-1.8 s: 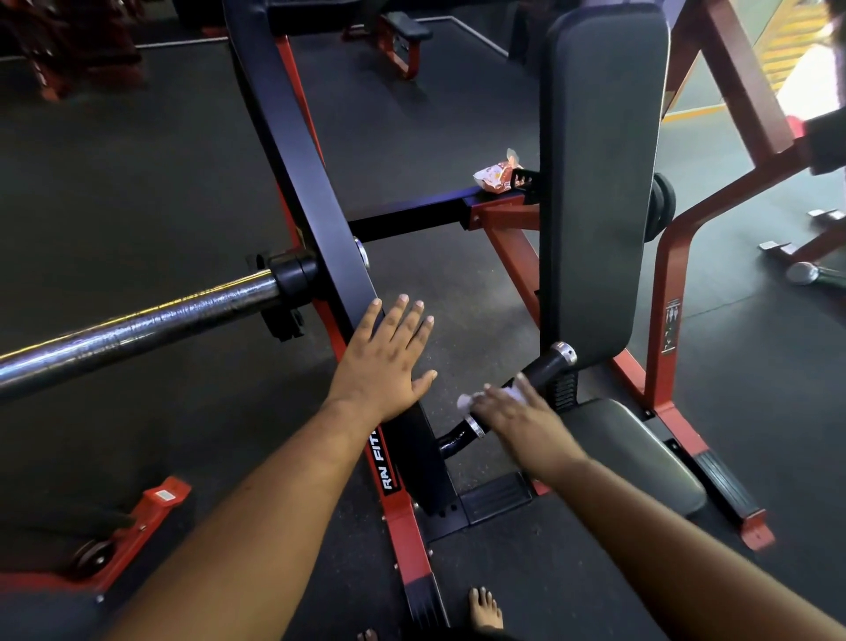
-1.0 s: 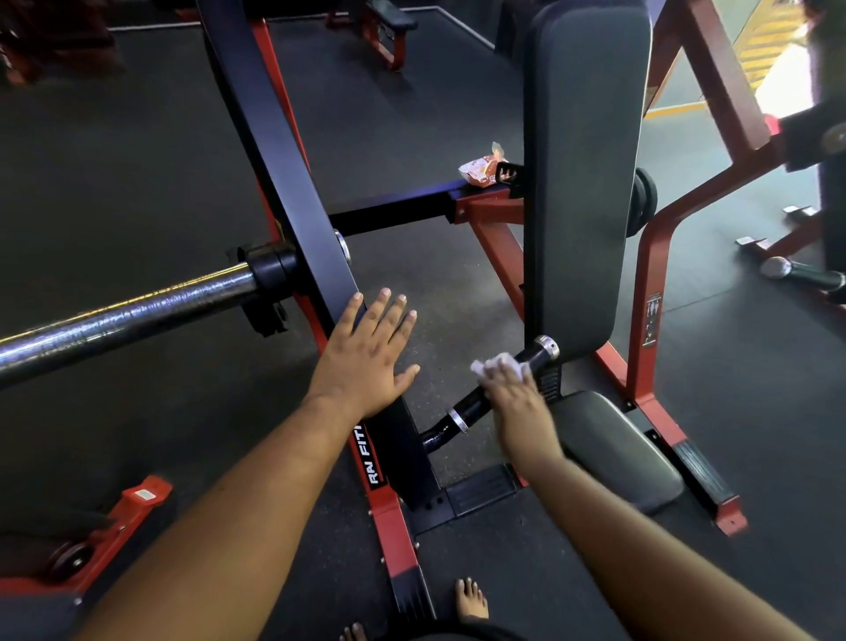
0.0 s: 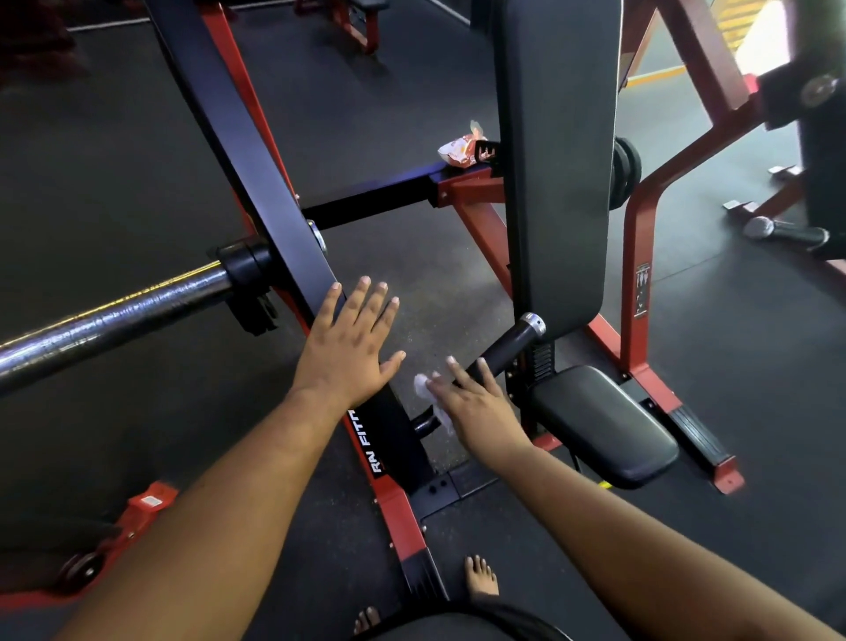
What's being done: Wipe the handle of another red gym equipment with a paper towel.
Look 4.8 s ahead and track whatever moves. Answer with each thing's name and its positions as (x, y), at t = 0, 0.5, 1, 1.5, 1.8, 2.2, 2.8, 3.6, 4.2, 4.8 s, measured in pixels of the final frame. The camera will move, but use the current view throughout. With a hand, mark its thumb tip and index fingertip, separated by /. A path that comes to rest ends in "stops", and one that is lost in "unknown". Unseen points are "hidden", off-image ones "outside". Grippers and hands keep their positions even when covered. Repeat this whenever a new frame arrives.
white paper towel: (428, 393) (496, 316) (461, 353) (473, 364) (513, 316) (438, 393) (449, 386) (458, 358) (445, 394) (453, 391)
right hand: (455, 408)/(430, 375) (527, 350)/(509, 319) (493, 385)/(457, 351) (484, 409)/(459, 375) (524, 349)/(497, 313) (451, 425)/(420, 403) (453, 423)/(419, 411) (489, 382)/(464, 358) (466, 437)/(435, 405) (459, 432)/(436, 405)

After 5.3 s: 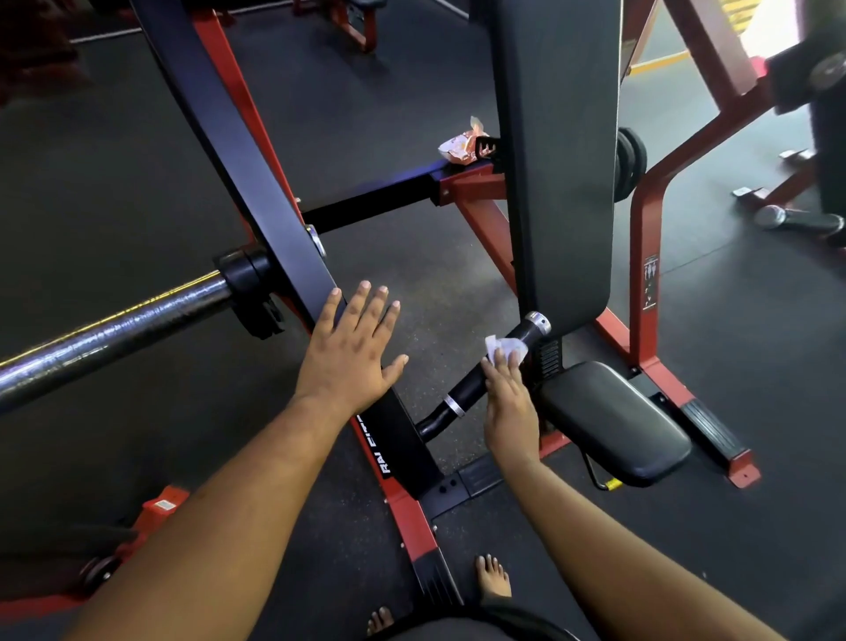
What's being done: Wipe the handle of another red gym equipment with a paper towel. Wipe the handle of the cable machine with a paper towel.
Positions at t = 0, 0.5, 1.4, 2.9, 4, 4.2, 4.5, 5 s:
white paper towel: (505, 348) (495, 367) (477, 403) (499, 342) (69, 586) outside outside outside
left hand: (405, 351)/(392, 294) (405, 351)/(391, 294) (404, 352)/(392, 294) (411, 390)/(385, 339) outside outside outside outside
right hand: (503, 402)/(489, 359) (517, 350)/(494, 329) (486, 397)/(477, 389) (535, 363)/(507, 327) (59, 575)/(62, 556) outside outside outside

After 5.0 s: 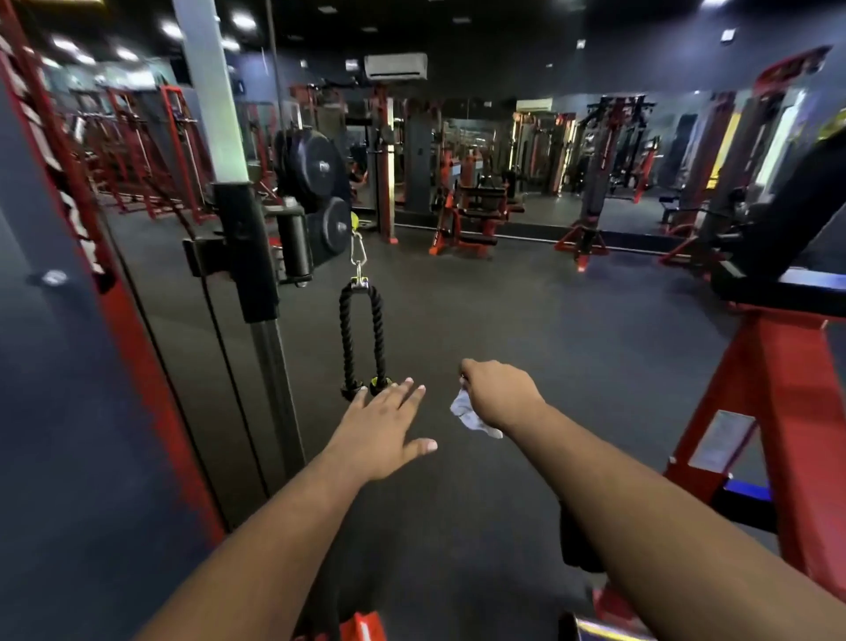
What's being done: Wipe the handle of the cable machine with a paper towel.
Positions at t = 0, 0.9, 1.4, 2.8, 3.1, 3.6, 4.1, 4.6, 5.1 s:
white paper towel: (471, 412) (496, 346) (504, 300) (278, 253) (252, 267) (245, 272) (253, 235) (263, 187) (256, 186)
left hand: (435, 437)/(420, 381) (470, 350)/(467, 324) (484, 310)/(477, 292) (286, 258)/(257, 250) (265, 272)/(232, 265) (266, 265)/(242, 253) (301, 193)/(298, 158) (290, 172)/(297, 129) (292, 170)/(296, 135)
right hand: (471, 392)/(472, 384) (494, 338)/(499, 338) (506, 306)/(508, 297) (275, 247)/(271, 248) (245, 257)/(241, 262) (233, 259)/(228, 264) (225, 203)/(218, 196) (261, 166)/(248, 188) (258, 176)/(248, 187)

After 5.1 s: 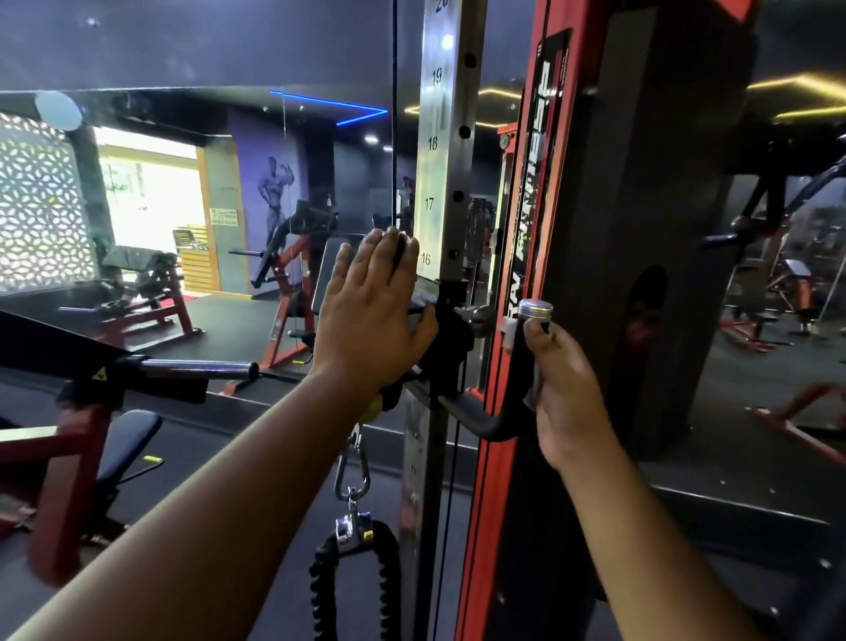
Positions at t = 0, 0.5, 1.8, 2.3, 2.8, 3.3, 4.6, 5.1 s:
white paper towel: (510, 334) hidden (543, 392) (521, 397) (476, 392) (469, 396) (495, 384) (528, 415)
left hand: (432, 298)/(404, 238) (425, 299)/(399, 238) (428, 301)/(401, 241) (414, 302)/(390, 240) (409, 303)/(386, 242) (412, 303)/(389, 242) (421, 304)/(396, 245) (423, 304)/(399, 245)
right hand: (521, 326)/(510, 328) (494, 326)/(505, 323) (538, 405)/(543, 373) (513, 444)/(486, 408) (453, 416)/(454, 386) (452, 413)/(453, 379) (546, 367)/(506, 350) (573, 416)/(555, 386)

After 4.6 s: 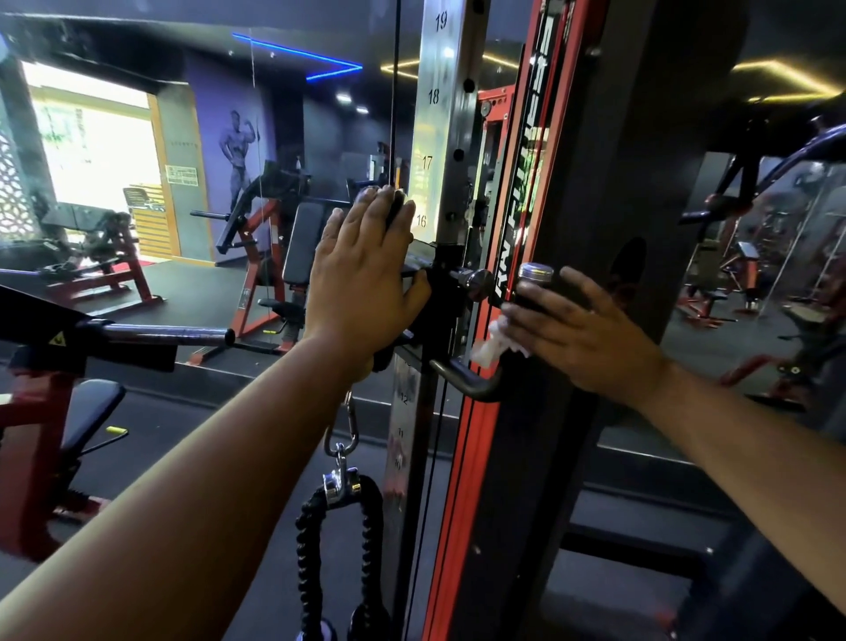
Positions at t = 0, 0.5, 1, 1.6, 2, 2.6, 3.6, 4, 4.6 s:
white paper towel: (494, 346) (527, 374) (536, 347) (507, 325) hidden hidden (512, 282) (508, 295) (479, 382)
right hand: (545, 330)/(505, 313) (571, 376)/(555, 347) (514, 347)/(529, 323) (540, 283)/(501, 324) (474, 310)/(519, 298) (501, 287)/(500, 285) (514, 275)/(512, 276) (513, 258)/(513, 267) (515, 353)/(482, 362)

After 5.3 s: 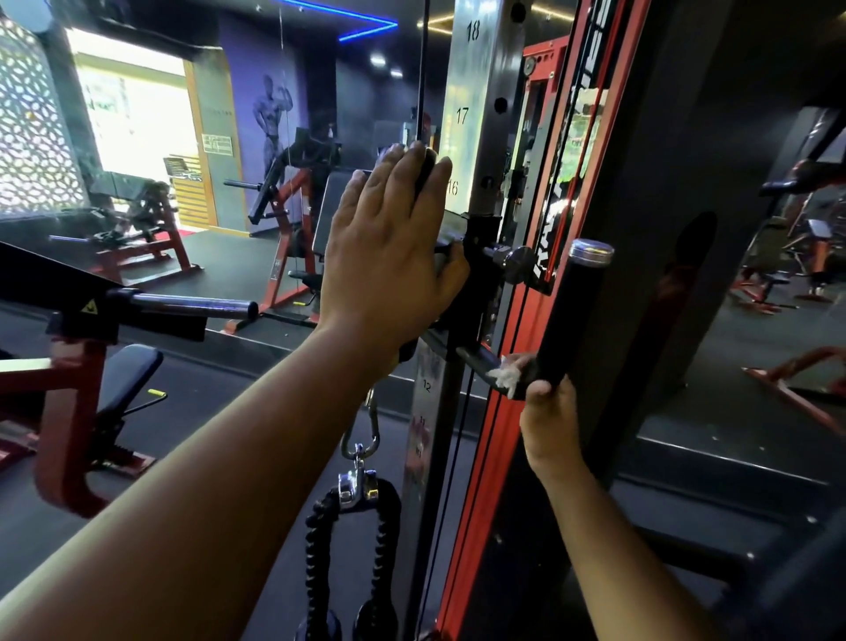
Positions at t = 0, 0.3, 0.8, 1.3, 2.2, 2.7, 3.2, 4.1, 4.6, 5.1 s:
white paper towel: (508, 375) (505, 371) (485, 341) (499, 351) (464, 353) (512, 372) (519, 377) (591, 332) (526, 355) (539, 310)
right hand: (527, 371)/(501, 376) (489, 402)/(491, 351) (510, 348)/(496, 330) (520, 357)/(499, 343) (488, 357)/(474, 324) (530, 404)/(513, 376) (559, 395)/(520, 363) (570, 353)/(567, 331) (573, 332)/(524, 370) (607, 243)/(550, 282)

